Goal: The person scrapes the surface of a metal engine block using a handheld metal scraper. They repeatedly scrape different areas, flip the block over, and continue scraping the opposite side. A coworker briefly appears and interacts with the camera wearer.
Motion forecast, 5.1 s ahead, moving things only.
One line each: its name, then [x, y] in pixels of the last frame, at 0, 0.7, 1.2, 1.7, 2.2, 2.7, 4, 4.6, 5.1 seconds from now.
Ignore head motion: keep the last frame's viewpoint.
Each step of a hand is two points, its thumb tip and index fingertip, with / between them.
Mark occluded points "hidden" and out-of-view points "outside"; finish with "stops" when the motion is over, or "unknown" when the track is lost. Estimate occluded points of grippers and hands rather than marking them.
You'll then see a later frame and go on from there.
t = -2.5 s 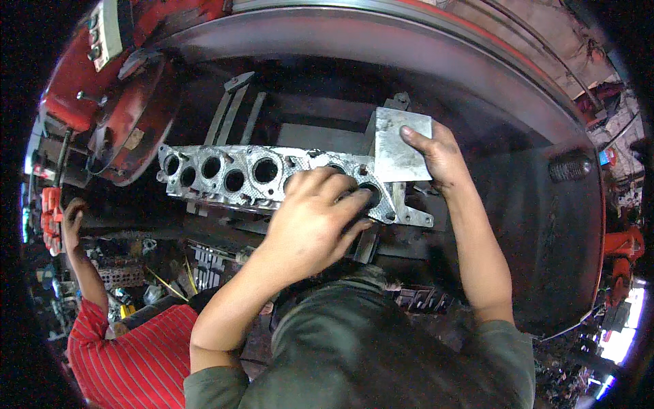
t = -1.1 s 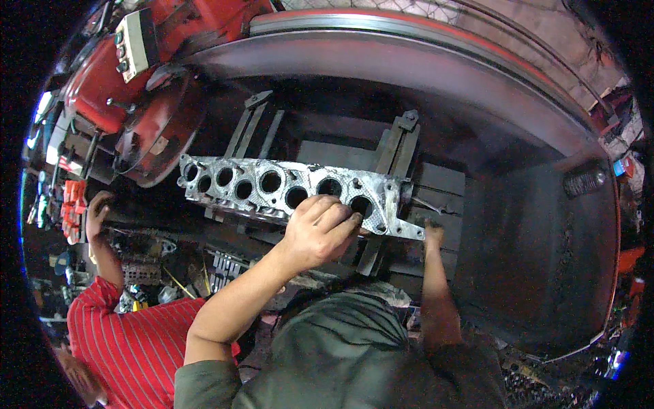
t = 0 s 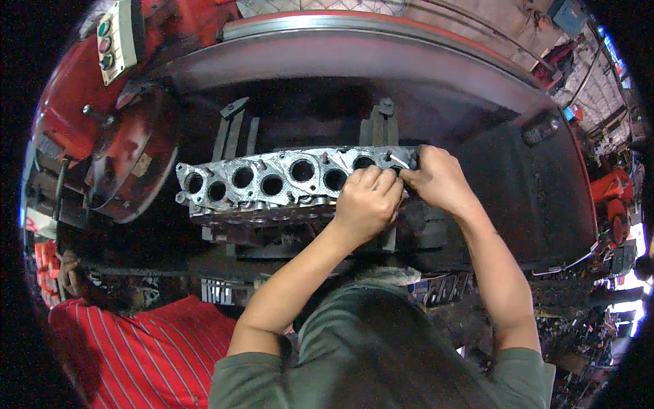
left hand: [396, 197]/[398, 180] [401, 192]/[395, 176] [399, 194]/[394, 177] [361, 199]/[351, 173] [347, 197]/[335, 179] [333, 203]/[333, 182] [344, 202]/[337, 185] [345, 200]/[334, 186] [335, 210]/[339, 188]
right hand: [404, 174]/[419, 172] [402, 173]/[421, 171] [404, 177]/[417, 170] [395, 185]/[404, 167] [399, 186]/[398, 177] [399, 186]/[398, 175] [381, 192]/[375, 177] [387, 200]/[371, 175] [386, 193]/[379, 173]

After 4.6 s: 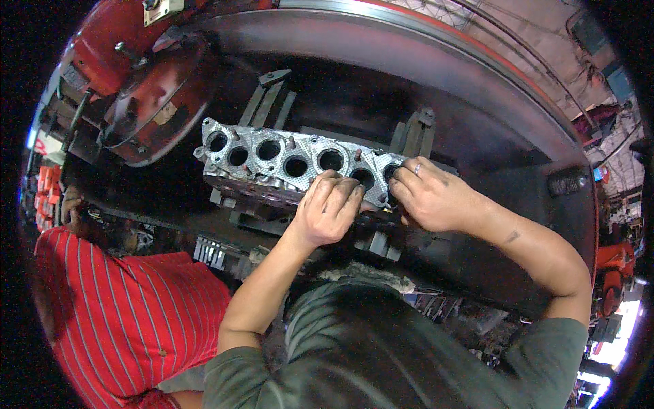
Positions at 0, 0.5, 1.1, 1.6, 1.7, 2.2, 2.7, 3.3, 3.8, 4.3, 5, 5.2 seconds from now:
metal engine cylinder head: [317, 172] [316, 170] [327, 176] [327, 176] [326, 174] [318, 175] [323, 174] [330, 170] [343, 157] [340, 164] [331, 161] [330, 162]
left hand: [365, 203]/[358, 186] [352, 210]/[363, 190] [329, 197]/[314, 161] [334, 197]/[322, 160] [335, 198]/[322, 163] [334, 190]/[322, 171] [330, 187]/[322, 166] [247, 169]/[244, 149] [248, 131]/[248, 132] [276, 94]/[267, 105] [298, 94]/[282, 101] [297, 95]/[281, 104]
right hand: [406, 214]/[398, 184] [408, 207]/[406, 185] [374, 211]/[386, 185] [374, 207]/[382, 185] [374, 206]/[382, 185] [366, 197]/[367, 187] [364, 199]/[367, 188] [413, 209]/[425, 191] [436, 161]/[445, 166] [422, 112]/[429, 126] [416, 123]/[422, 140] [415, 125]/[421, 142]

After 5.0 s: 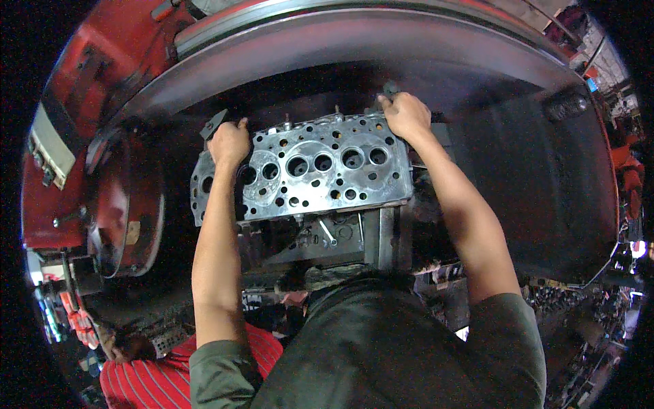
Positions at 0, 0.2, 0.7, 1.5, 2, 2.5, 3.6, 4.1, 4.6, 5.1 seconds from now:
metal engine cylinder head: [307, 170] [306, 171] [305, 169] [304, 171] [307, 170] [302, 168] [280, 182] [272, 185] [305, 177] [306, 161]
small dark abrasive block: hidden hidden hidden hidden hidden hidden hidden hidden [450, 148] [394, 86]
left hand: [246, 117]/[235, 130] [246, 118]/[236, 132] [236, 125]/[227, 131] [221, 134]/[218, 142] [252, 128]/[240, 136] [237, 129]/[225, 137] [212, 155]/[197, 149] [209, 155]/[196, 148] [230, 140]/[209, 133] [240, 135]/[218, 127]
right hand: [380, 95]/[394, 109] [379, 97]/[394, 111] [386, 98]/[397, 105] [392, 100]/[401, 102] [393, 100]/[405, 99] [440, 119]/[445, 121] [397, 205]/[399, 201] [419, 175]/[428, 171] [443, 145]/[447, 139] [394, 96]/[396, 74]

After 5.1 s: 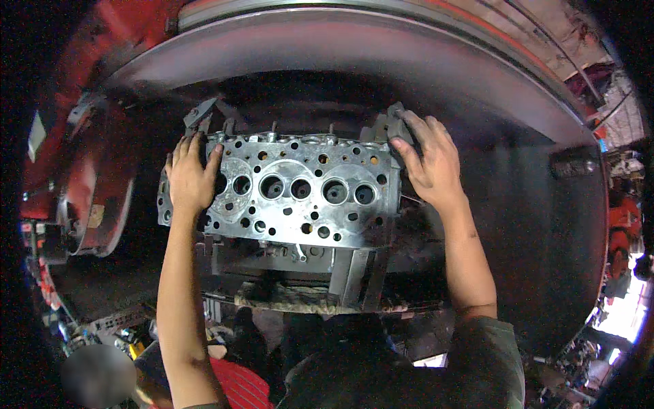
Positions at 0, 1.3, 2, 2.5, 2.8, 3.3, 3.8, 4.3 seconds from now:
metal engine cylinder head: [284, 190] [284, 191] [280, 191] [270, 191] stops
small dark abrasive block: [400, 128] [409, 129] [392, 125] [359, 115] [350, 114] [345, 124] [357, 110] [347, 118]
left hand: [217, 148]/[195, 133] [226, 150]/[204, 133] stops
right hand: [397, 140]/[405, 113] [408, 140]/[412, 119] [393, 136]/[397, 113] [349, 129]/[356, 103] [346, 123]/[354, 96] [344, 130]/[348, 105] [346, 121]/[356, 97] [338, 129]/[347, 106]

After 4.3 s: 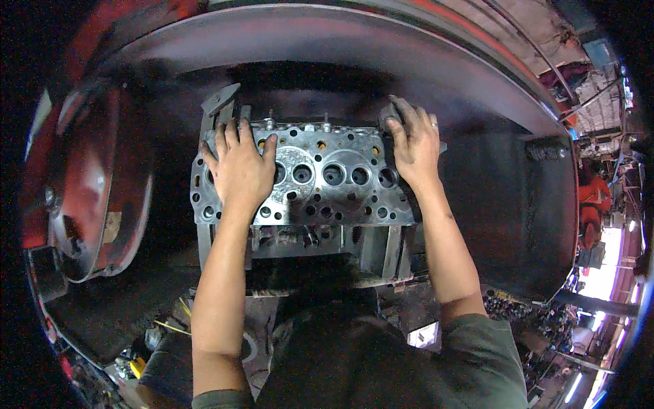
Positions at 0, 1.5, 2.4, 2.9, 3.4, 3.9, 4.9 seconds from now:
small dark abrasive block: [390, 115] [341, 107] [336, 115] [340, 111] [270, 112] [275, 114] [277, 108]
left hand: [270, 137]/[238, 120] [273, 137]/[241, 118] [275, 139]/[243, 118] [275, 138]/[245, 115] [251, 142]/[232, 121] unknown
right hand: [383, 124]/[389, 103] [339, 115]/[346, 91] [336, 121]/[340, 98] [333, 124]/[338, 103] [271, 120]/[272, 94] [274, 118]/[276, 94] [273, 118]/[278, 94]

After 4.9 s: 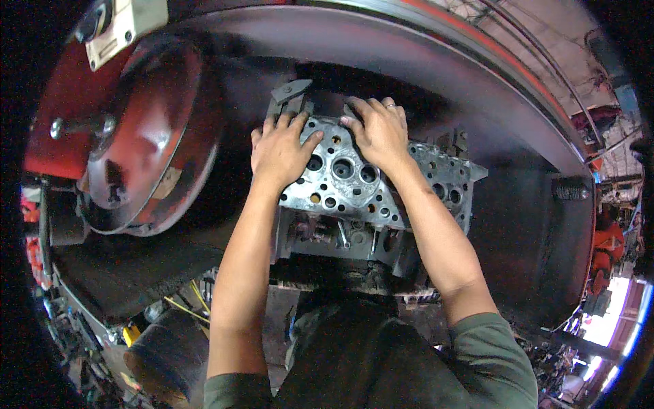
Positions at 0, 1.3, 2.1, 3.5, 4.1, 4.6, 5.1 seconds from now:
small dark abrasive block: [350, 110] [437, 140] [406, 121] [408, 131] [402, 130] [475, 156] [477, 155]
left hand: [319, 135]/[301, 113] [334, 118]/[314, 114] [336, 118]/[320, 116] [385, 132]/[370, 123] [312, 125]/[299, 112] stops
right hand: [345, 119]/[352, 98] [436, 144]/[443, 125] [395, 135]/[403, 112] [401, 135]/[412, 120] [400, 138]/[410, 120] [471, 160]/[481, 148] [472, 160]/[482, 148]

